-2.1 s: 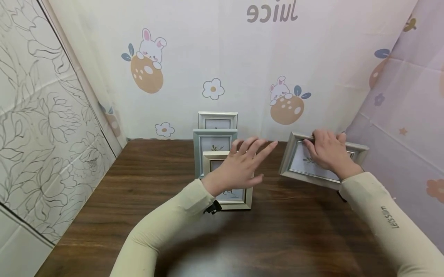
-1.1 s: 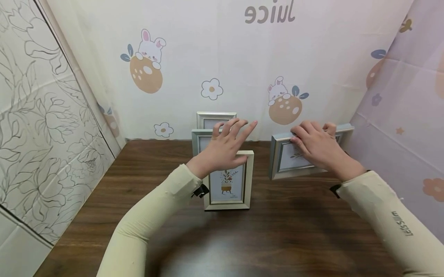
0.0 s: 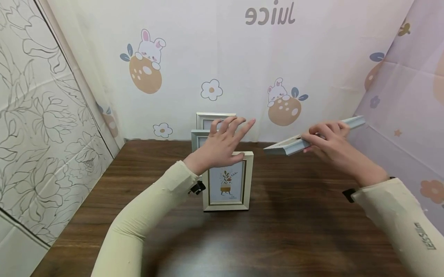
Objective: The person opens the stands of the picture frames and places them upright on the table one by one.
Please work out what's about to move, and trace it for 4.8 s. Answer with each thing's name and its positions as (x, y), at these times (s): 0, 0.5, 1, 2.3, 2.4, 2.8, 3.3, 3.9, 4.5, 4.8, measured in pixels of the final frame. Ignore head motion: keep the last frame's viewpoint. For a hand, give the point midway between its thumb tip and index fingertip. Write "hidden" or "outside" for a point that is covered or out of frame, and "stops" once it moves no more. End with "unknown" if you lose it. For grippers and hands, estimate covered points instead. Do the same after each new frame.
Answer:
gray-blue picture frame with cardboard stand: (314, 136) (312, 132) (305, 130) (271, 146) (270, 146) (270, 146) (274, 144) (276, 144) (282, 139) (290, 134)
left hand: (256, 137) (253, 129) (249, 115) (270, 114) (272, 114) (270, 114) (267, 98) (265, 96) (270, 105) (266, 108)
right hand: (312, 147) (319, 149) (314, 155) (286, 168) (285, 169) (286, 170) (291, 167) (291, 166) (293, 159) (298, 151)

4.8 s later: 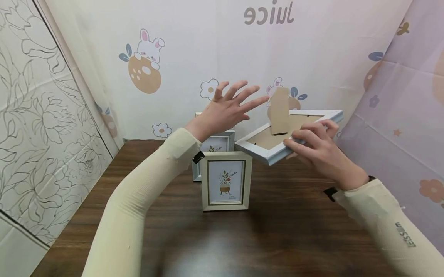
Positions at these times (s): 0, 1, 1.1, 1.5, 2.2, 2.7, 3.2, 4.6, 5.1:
gray-blue picture frame with cardboard stand: (288, 134) (301, 136) (301, 135) (300, 137) (295, 140) (294, 151) (293, 166) (288, 173) (288, 171)
left hand: (264, 107) (263, 132) (265, 133) (276, 139) (280, 130) (285, 129) (294, 139) (299, 143) (299, 143)
right hand: (296, 151) (304, 142) (304, 142) (305, 141) (314, 139) (322, 144) (325, 156) (328, 172) (326, 168)

